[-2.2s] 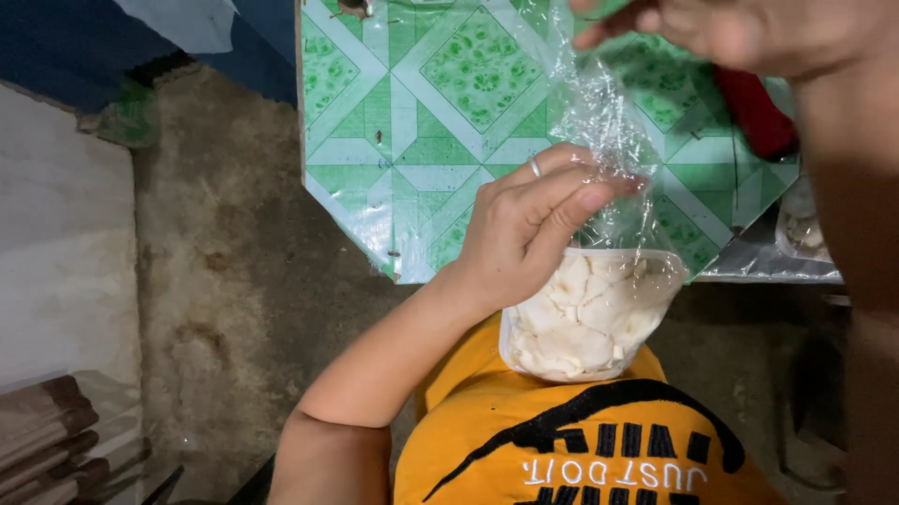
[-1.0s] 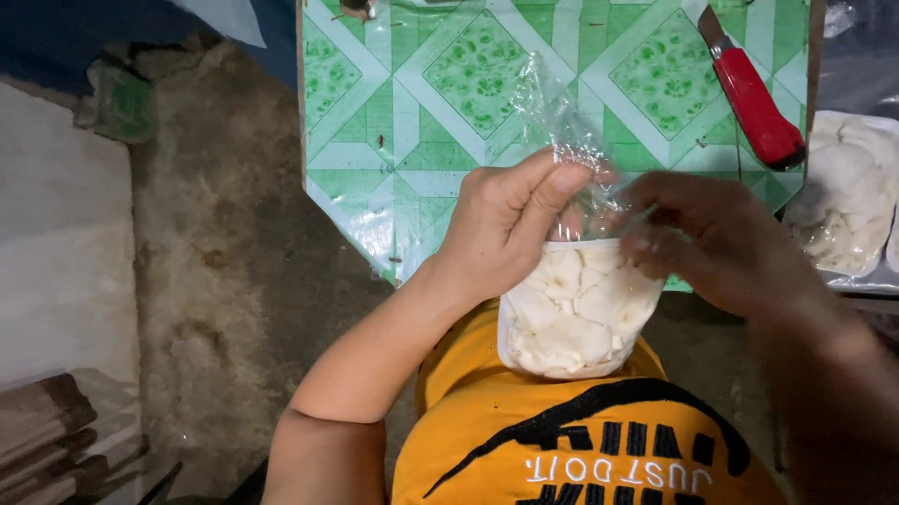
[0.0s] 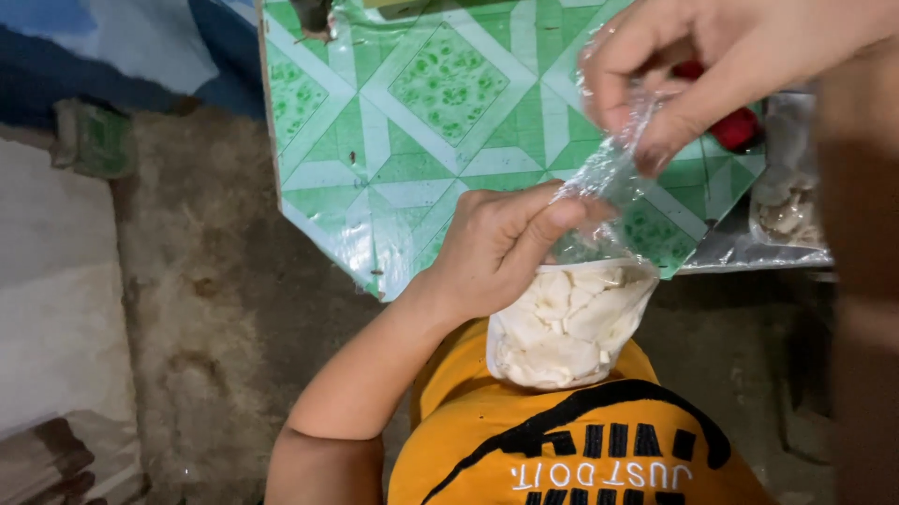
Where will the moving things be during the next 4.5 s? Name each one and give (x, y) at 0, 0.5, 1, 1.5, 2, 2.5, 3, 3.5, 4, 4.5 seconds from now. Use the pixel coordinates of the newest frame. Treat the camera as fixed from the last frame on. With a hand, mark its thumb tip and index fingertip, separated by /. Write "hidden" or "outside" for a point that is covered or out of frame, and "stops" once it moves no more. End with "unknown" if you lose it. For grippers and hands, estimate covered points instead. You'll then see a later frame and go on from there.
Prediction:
plastic-wrapped tray of mushrooms: (567, 324) (557, 317) (561, 333) (537, 312) (515, 322) (475, 324) (538, 249) (612, 344) (637, 347) (860, 144)
left hand: (572, 213)/(610, 211) (535, 195)/(539, 241) (528, 195)/(552, 228) (503, 235)/(492, 261) (513, 338)/(491, 238) (479, 393)/(465, 343) (513, 322)/(505, 331) (510, 314)/(543, 284) (514, 327)/(526, 316) (483, 370)/(480, 351)
right hand: (647, 165)/(623, 147) (659, 261)/(650, 218) (605, 230)/(622, 250) (553, 240)/(498, 264) (519, 369)/(496, 312) (507, 422)/(488, 361) (576, 284)/(558, 244) (718, 329)/(641, 279) (740, 337)/(707, 291) (881, 184)/(885, 168)

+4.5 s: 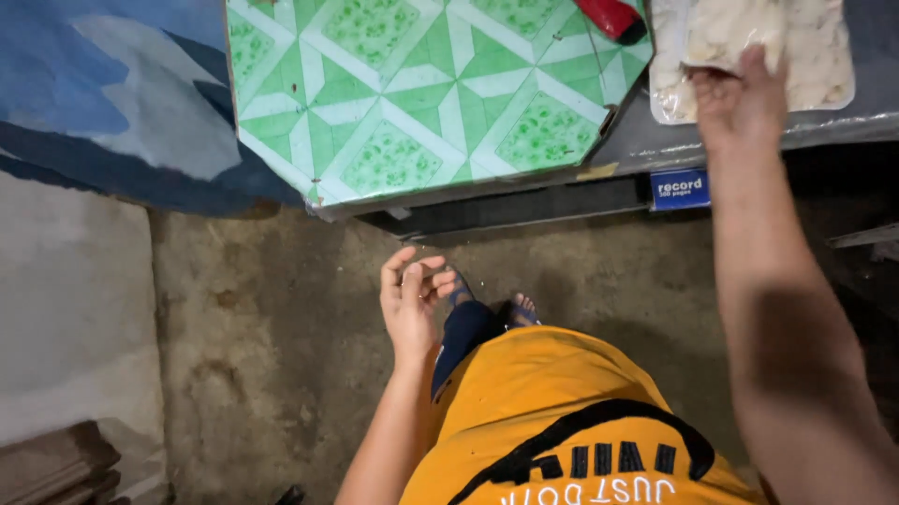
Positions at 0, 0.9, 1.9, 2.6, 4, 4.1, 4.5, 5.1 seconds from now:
left hand: (412, 265)/(413, 253) (435, 338)/(444, 335) outside outside outside outside outside outside
right hand: (756, 51)/(770, 45) (764, 243)/(760, 232) outside outside outside outside outside outside

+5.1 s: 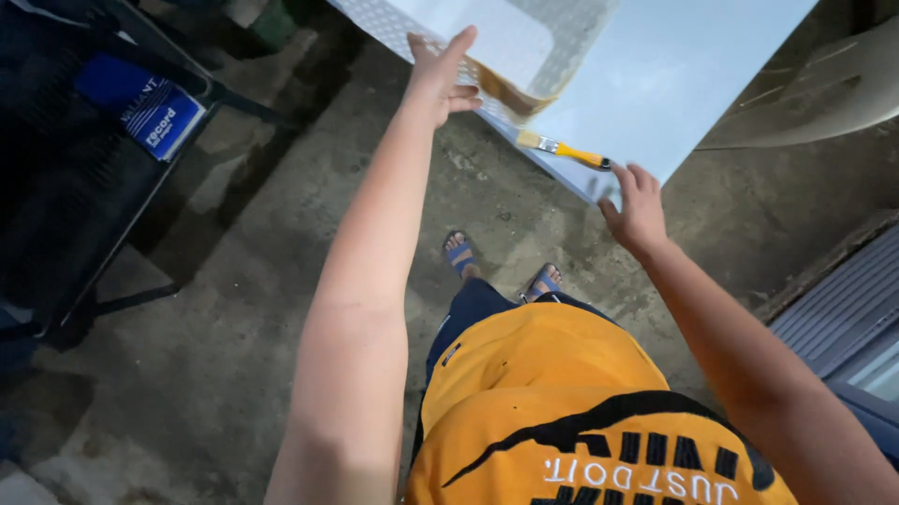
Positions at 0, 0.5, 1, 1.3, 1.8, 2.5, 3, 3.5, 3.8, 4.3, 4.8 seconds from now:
yellow-handled paintbrush: (562, 149) (562, 142) (641, 97) (653, 121) (703, 118) (667, 157) (663, 171) (664, 113) (669, 79) (632, 39) (632, 39)
white perforated basket with taped corner: (499, 35) (499, 12) stops
left hand: (477, 34)/(409, 34) (424, 173)/(405, 162) (411, 313)/(407, 316) (491, 255)/(481, 249) (499, 320)/(491, 320) (515, 246)/(503, 242) (498, 268)/(490, 267) (489, 299)/(482, 296) (486, 310)/(478, 308) (490, 349)/(485, 346) (445, 406)/(448, 401)
right hand: (604, 201)/(615, 168) (583, 152)/(584, 136) (652, 129)/(660, 117) (665, 152)/(662, 126) (709, 157)/(708, 150) (678, 190)/(687, 189) (675, 201)/(682, 202) (680, 152)/(690, 157) (676, 118)/(685, 126) (701, 134)/(714, 102) (663, 204)/(682, 179)

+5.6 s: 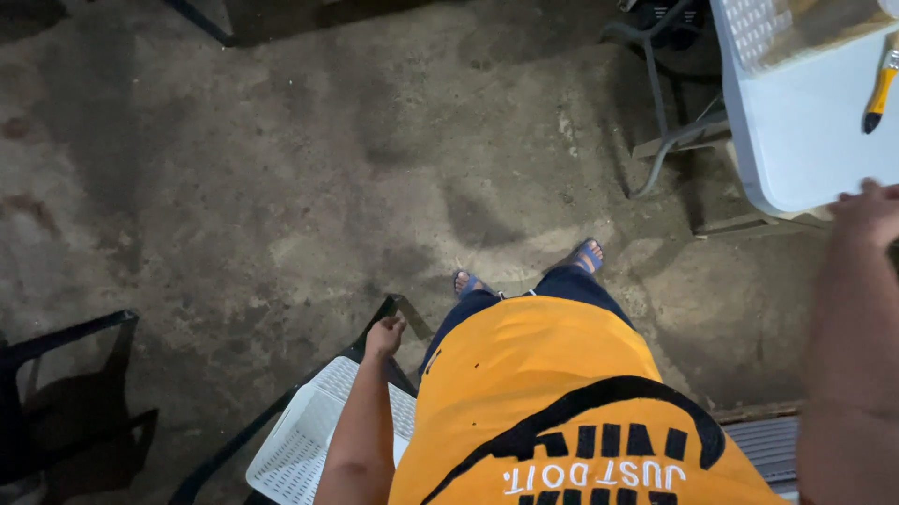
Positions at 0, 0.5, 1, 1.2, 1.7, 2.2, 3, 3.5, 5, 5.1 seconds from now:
left hand: (405, 317)/(399, 320) (403, 315)/(397, 314) (462, 286)/(457, 290) (487, 255)/(477, 268) (508, 239)/(501, 239) (431, 237)/(429, 247) outside outside outside outside

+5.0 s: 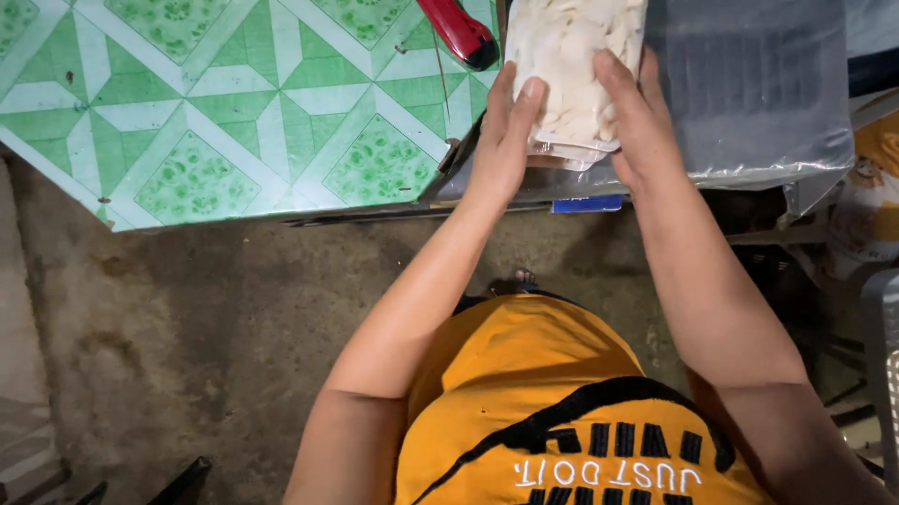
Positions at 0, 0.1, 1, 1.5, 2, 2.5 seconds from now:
plastic-wrapped tray of mushrooms: (565, 151) (564, 155) hidden hidden (574, 191) (572, 196)
plastic-wrapped tray of mushrooms: (576, 67) (576, 69) (579, 94) (593, 79) (579, 88) (576, 111)
left hand: (530, 87)/(509, 62) (540, 87)/(511, 61) (542, 112)/(516, 73) (569, 89)/(515, 46) (546, 78)/(494, 72) (524, 96)/(498, 76)
right hand: (600, 59)/(621, 30) (594, 67)/(617, 34) (597, 112)/(621, 70) (624, 97)/(611, 71) (621, 84)/(576, 71) (616, 91)/(582, 73)

